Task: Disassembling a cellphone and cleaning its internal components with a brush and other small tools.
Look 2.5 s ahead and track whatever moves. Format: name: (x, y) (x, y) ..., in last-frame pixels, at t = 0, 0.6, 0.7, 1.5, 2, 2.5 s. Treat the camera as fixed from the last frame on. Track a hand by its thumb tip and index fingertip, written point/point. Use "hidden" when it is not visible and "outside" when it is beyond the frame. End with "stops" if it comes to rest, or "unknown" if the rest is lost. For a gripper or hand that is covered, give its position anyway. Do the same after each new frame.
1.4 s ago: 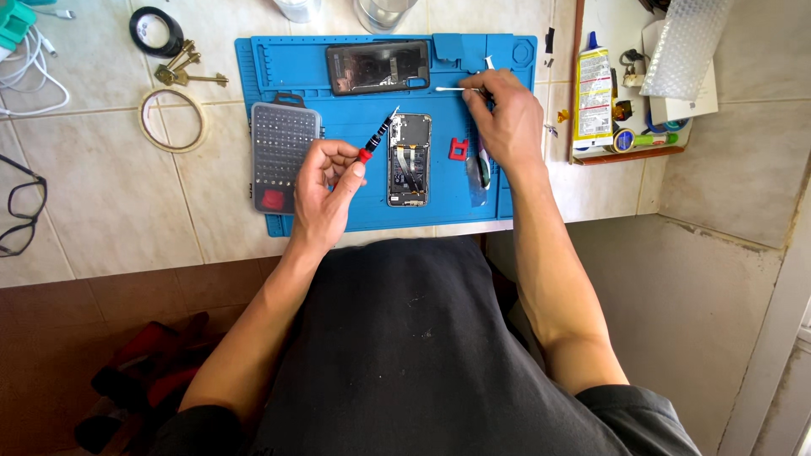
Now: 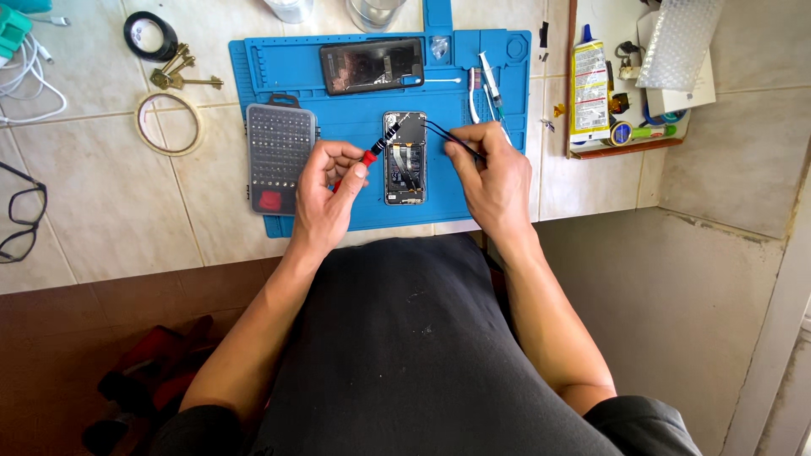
red and black screwdriver: (375, 149) (376, 152) (377, 152) (373, 152) (372, 153) (359, 142)
black tweezers: (456, 141) (446, 138) (445, 138) (495, 156) (481, 158) (460, 183)
left hand: (363, 166)/(359, 155) (363, 166)/(358, 155) (363, 166)/(359, 155) (361, 165)/(358, 154) (362, 167)/(359, 156) (353, 157)/(355, 136)
right hand: (450, 146)/(456, 137) (439, 142)/(446, 136) (438, 142)/(445, 136) (492, 161)/(496, 157) (477, 162)/(482, 159) (458, 189)/(467, 187)

